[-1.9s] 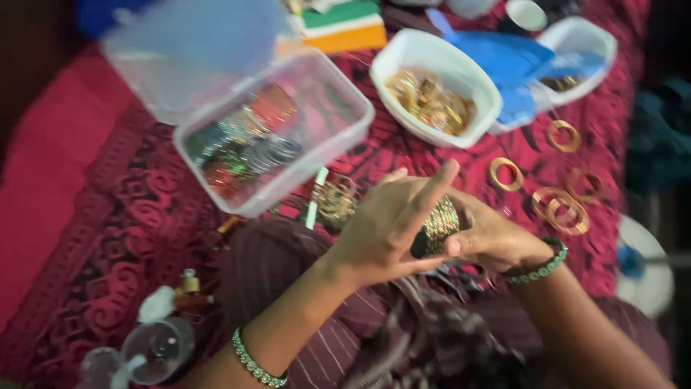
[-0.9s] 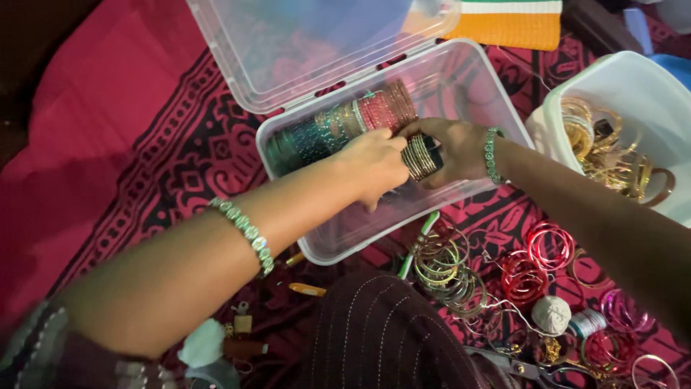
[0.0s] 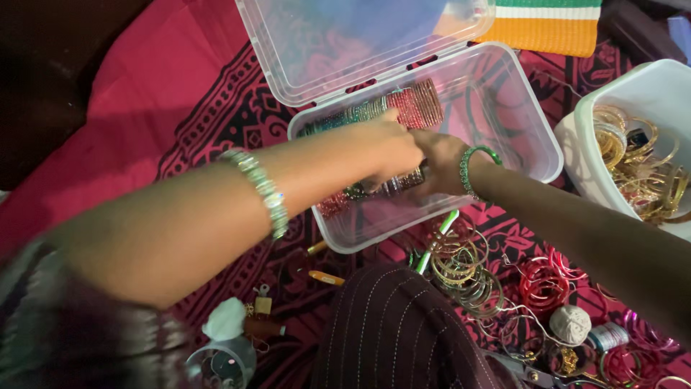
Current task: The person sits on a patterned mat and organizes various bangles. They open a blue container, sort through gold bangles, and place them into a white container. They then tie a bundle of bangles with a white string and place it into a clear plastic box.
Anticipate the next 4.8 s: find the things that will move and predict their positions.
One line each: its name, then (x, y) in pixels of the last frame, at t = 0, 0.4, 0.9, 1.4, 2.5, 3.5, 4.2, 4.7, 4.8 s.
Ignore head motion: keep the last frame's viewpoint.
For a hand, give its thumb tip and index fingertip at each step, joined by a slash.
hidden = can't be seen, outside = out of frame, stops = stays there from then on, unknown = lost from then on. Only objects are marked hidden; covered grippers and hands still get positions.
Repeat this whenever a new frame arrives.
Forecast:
stack of gold and black bangles: (411, 176) (417, 181) (428, 177) hidden hidden hidden hidden hidden hidden
left hand: (367, 188)/(380, 182) (415, 212)/(438, 139) (416, 202)/(434, 143) (420, 182)/(452, 150) (424, 181)/(429, 152) (428, 181)/(433, 152) (429, 182)/(439, 149) stops
right hand: (407, 200)/(401, 142) (412, 202)/(414, 148) (411, 200)/(410, 147) (422, 200)/(419, 183) (427, 187)/(416, 152) (467, 81)/(456, 77) (451, 82)/(420, 93) (450, 78)/(422, 90) (452, 77)/(427, 89)

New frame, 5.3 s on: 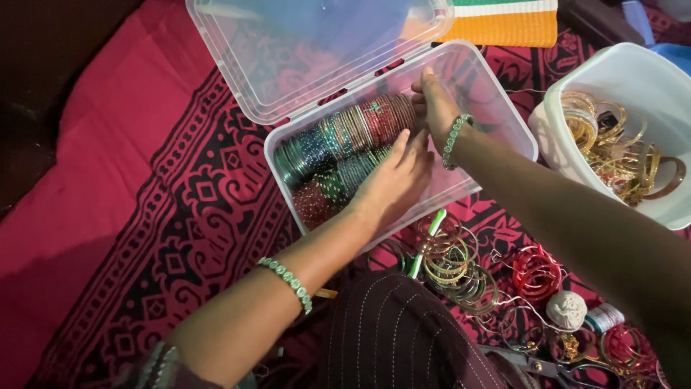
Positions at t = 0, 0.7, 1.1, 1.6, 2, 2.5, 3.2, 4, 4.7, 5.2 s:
left hand: (419, 179)/(435, 146) outside outside (521, 317)/(508, 316) (550, 265)/(561, 241) (572, 281)/(572, 265) (562, 275)/(563, 257) (552, 264)/(560, 249) (531, 184)/(526, 172) (536, 204)/(535, 191)
right hand: (430, 68)/(410, 87) outside outside outside outside/(672, 372) outside outside outside outside outside

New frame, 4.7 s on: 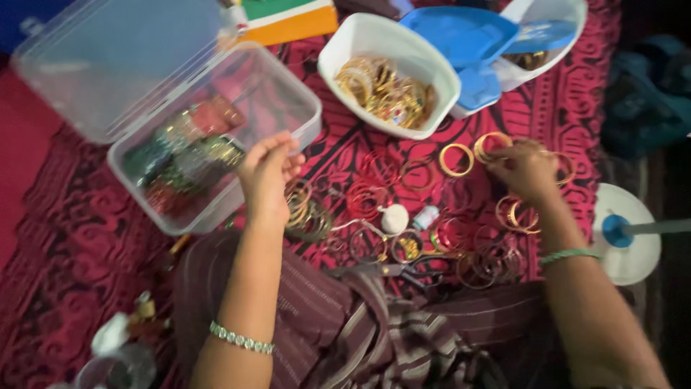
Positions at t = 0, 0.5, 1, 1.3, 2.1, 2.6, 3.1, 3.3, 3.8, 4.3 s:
stack of maroon dotted bangles: (486, 266) (486, 266) (486, 266) (474, 255) (488, 246) (458, 236) (450, 214) (416, 226) (360, 215) (330, 203)
thin metallic bangles: (406, 247) (406, 247) (406, 247) (406, 247) (406, 247) (406, 247) hidden hidden hidden (439, 273)
left hand: (286, 145)/(287, 138) (289, 156)/(292, 149) (396, 215)/(404, 205) (387, 213)/(396, 203) (329, 187)/(335, 170) (381, 206)/(374, 189) (432, 253)/(385, 192) (413, 239)/(416, 179) (357, 189)/(370, 169) (328, 174)/(339, 154)
right hand: (492, 168)/(495, 154) (545, 234)/(533, 228) (489, 251)/(490, 243) (485, 252)/(489, 247) (497, 250)/(482, 241) (478, 235)/(470, 234) (434, 243)/(433, 241) (418, 256)/(411, 244) (390, 255)/(417, 223) (429, 264)/(419, 242)

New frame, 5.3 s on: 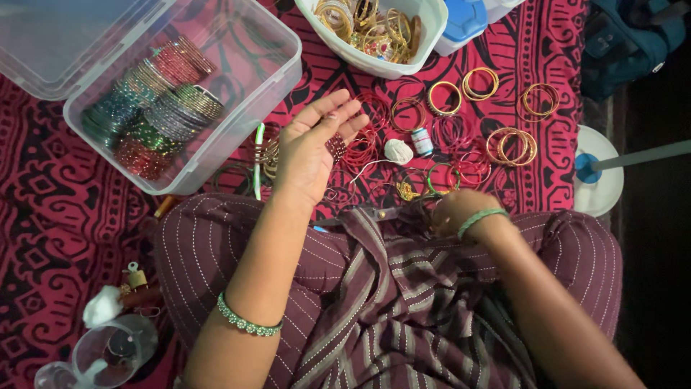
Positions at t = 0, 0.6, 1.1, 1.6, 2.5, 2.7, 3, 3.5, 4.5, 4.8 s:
stack of maroon dotted bangles: (336, 146) (336, 148) (336, 148) (339, 157) (249, 128) (223, 121) (197, 115) (224, 117) (307, 147) (269, 147)
thin metallic bangles: (434, 219) hidden hidden (385, 179) (403, 198) (417, 200) (420, 193) (432, 189) (398, 204) (404, 204)
left hand: (335, 113)/(345, 95) (338, 115)/(346, 99) (337, 117)/(346, 100) (344, 124)/(354, 110) (236, 93)/(235, 68) (194, 85)/(201, 56) (136, 82)/(180, 43) (112, 83)/(212, 43) (305, 116)/(316, 95) (262, 110)/(265, 92)
right hand: (439, 229)/(441, 226) (393, 209)/(392, 208) (378, 209)/(386, 200) (408, 179)/(403, 180) (396, 192)/(406, 189) (407, 201)/(414, 197) (427, 182)/(425, 175) (455, 161)/(450, 159) (396, 220)/(407, 219) (402, 215)/(411, 211)

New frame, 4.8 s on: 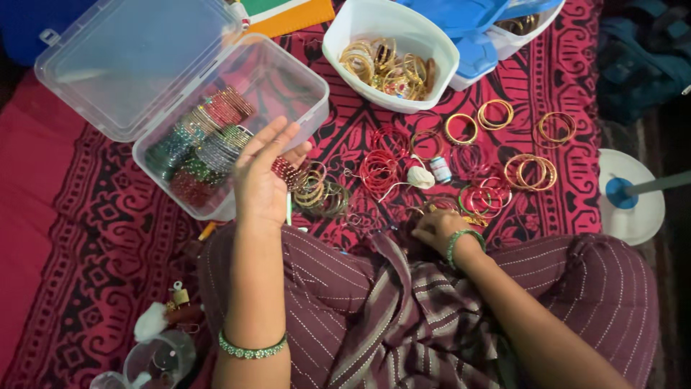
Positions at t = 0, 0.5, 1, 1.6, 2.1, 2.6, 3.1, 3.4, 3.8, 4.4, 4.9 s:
stack of maroon dotted bangles: (286, 171) (274, 168) hidden hidden hidden (301, 138) (299, 140) (298, 143) (303, 143) hidden hidden
black-handled scissors: hidden hidden hidden hidden (413, 223) (421, 225) (399, 216) (401, 220) (482, 233) (460, 234) (465, 205)
ball of white string: (420, 177) (420, 177) (399, 173) (414, 180) stops
piece of white string: hidden hidden (379, 180) (382, 176) (378, 163) (370, 161) (369, 163) (371, 165) (372, 170) (372, 165) (371, 158)
left hand: (279, 138)/(282, 122) (268, 134)/(272, 117) (366, 159)/(366, 159) (374, 179)/(373, 177) (364, 161)/(365, 155) (350, 151)/(347, 146) (348, 153)/(345, 147) (346, 154)/(343, 147) (351, 158)/(349, 153) (342, 151)/(345, 146) (340, 151)/(345, 156)
right hand: (414, 232)/(422, 228) (406, 204)/(408, 196) (389, 179)/(394, 171) (411, 218)/(409, 212) (435, 233)/(420, 210) (429, 232)/(415, 211) (429, 232)/(405, 202) (431, 226)/(402, 199) (482, 260)/(459, 218) (499, 233)/(455, 260) (470, 198)/(425, 214)

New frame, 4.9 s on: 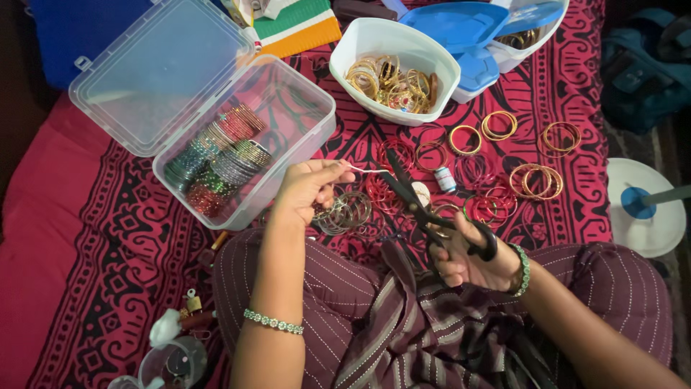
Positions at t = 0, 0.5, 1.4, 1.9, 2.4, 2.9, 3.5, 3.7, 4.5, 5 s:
black-handled scissors: (422, 215) (417, 213) (404, 253) (430, 252) stops
piece of white string: (369, 171) (367, 168) (385, 202) (418, 204) (429, 207) (425, 216) (421, 227) (422, 226) (428, 219) (432, 215)
left hand: (339, 164)/(344, 169) (336, 165)/(342, 169) (381, 185)/(385, 185) (417, 206)/(422, 208) (420, 194)/(432, 184) (417, 250)/(448, 180) (410, 226)/(427, 178) (408, 222)/(414, 195) (428, 227)/(419, 219) (428, 212)/(412, 201)
right hand: (461, 211)/(420, 226) (456, 219)/(448, 243) (448, 261)/(433, 252) (425, 208)/(416, 190) (441, 205)/(435, 207) (432, 226)/(433, 231) (432, 230)/(431, 234) (443, 228)/(447, 234) (433, 225)/(424, 232) (437, 222)/(434, 222)

